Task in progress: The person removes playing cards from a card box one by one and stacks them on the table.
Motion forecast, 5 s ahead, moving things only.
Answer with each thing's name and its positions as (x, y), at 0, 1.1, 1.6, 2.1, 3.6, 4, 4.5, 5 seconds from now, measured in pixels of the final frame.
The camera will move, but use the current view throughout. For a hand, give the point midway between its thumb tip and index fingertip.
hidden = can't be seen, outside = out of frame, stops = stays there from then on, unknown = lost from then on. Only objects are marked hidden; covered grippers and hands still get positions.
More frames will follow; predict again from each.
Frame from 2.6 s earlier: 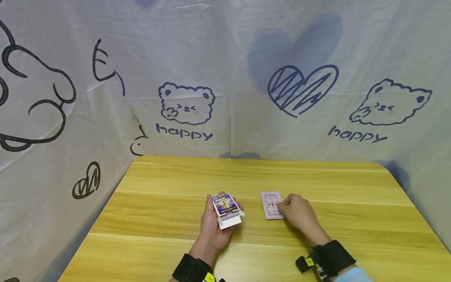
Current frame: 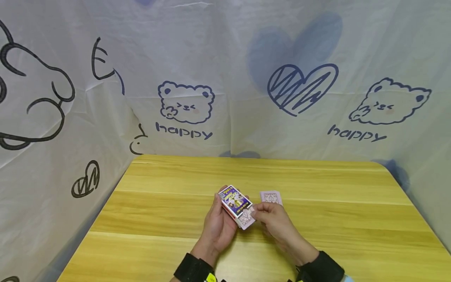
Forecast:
purple playing card box: (235, 202) (231, 204) (221, 205) (229, 207) stops
red-backed playing card: (245, 219) (244, 232) (262, 218) (280, 199) (272, 204) stops
left hand: (220, 187) (218, 187) (211, 190) (219, 191) stops
right hand: (248, 210) (247, 221) (265, 210) (282, 194) (276, 201) stops

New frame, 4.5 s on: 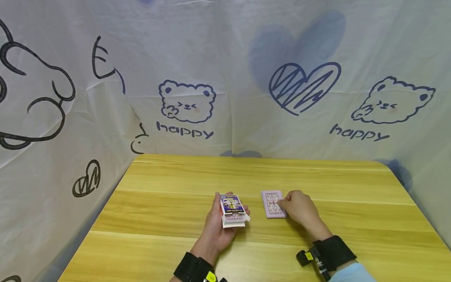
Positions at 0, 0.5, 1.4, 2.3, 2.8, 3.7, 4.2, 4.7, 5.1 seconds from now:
red-backed playing card: hidden hidden hidden (242, 217) (242, 220) (244, 228) (259, 217) (282, 196) (276, 200)
right hand: (278, 201) (278, 201) (254, 208) (249, 212) (248, 214) (247, 218) (263, 212) (284, 194) (280, 198)

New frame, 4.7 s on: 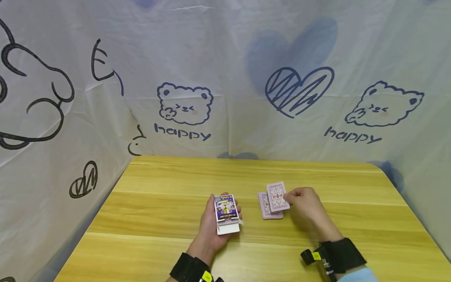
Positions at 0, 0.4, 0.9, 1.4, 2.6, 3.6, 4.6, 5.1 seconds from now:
purple playing card box: (226, 210) (227, 211) (228, 211) (229, 211) (234, 209) (236, 207) (230, 204) (231, 204)
red-backed playing card: (278, 197) (272, 201) (271, 204) (271, 204) (268, 199) stops
right hand: (280, 195) (276, 199) (275, 203) (275, 204) (252, 211) (246, 216) stops

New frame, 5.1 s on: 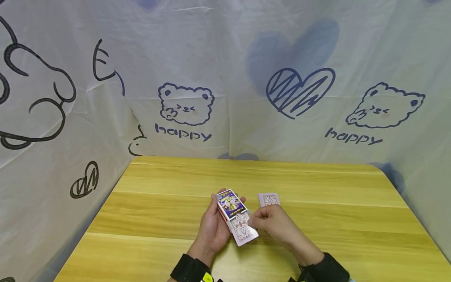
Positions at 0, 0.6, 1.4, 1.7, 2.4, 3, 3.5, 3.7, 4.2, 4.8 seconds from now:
red-backed playing card: (242, 230) (260, 205) (272, 204) (272, 205) (269, 202) stops
right hand: (247, 219) (266, 203) (275, 201) (275, 203) (275, 203) (253, 211) (246, 216) stops

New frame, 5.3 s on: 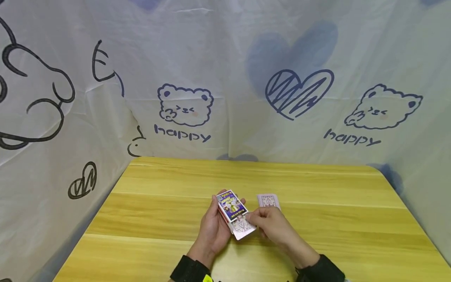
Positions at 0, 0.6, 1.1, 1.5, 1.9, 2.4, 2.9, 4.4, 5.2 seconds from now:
red-backed playing card: (242, 226) (244, 232) (260, 206) (274, 200) (271, 203) stops
right hand: (245, 217) (248, 224) (264, 203) (277, 197) (275, 201) (274, 204) (274, 205) (250, 215) (243, 220)

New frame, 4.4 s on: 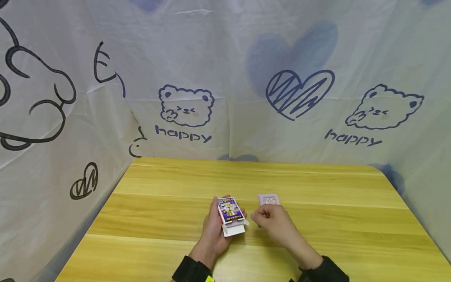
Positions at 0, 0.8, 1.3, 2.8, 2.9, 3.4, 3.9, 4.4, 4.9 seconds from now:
red-backed playing card: hidden hidden (241, 224) (243, 229) (242, 230) (244, 234) (260, 208) (276, 200) (271, 206)
right hand: (251, 215) (244, 220) (246, 217) (246, 220) (246, 220) (244, 224) (262, 202) (278, 196) (274, 202)

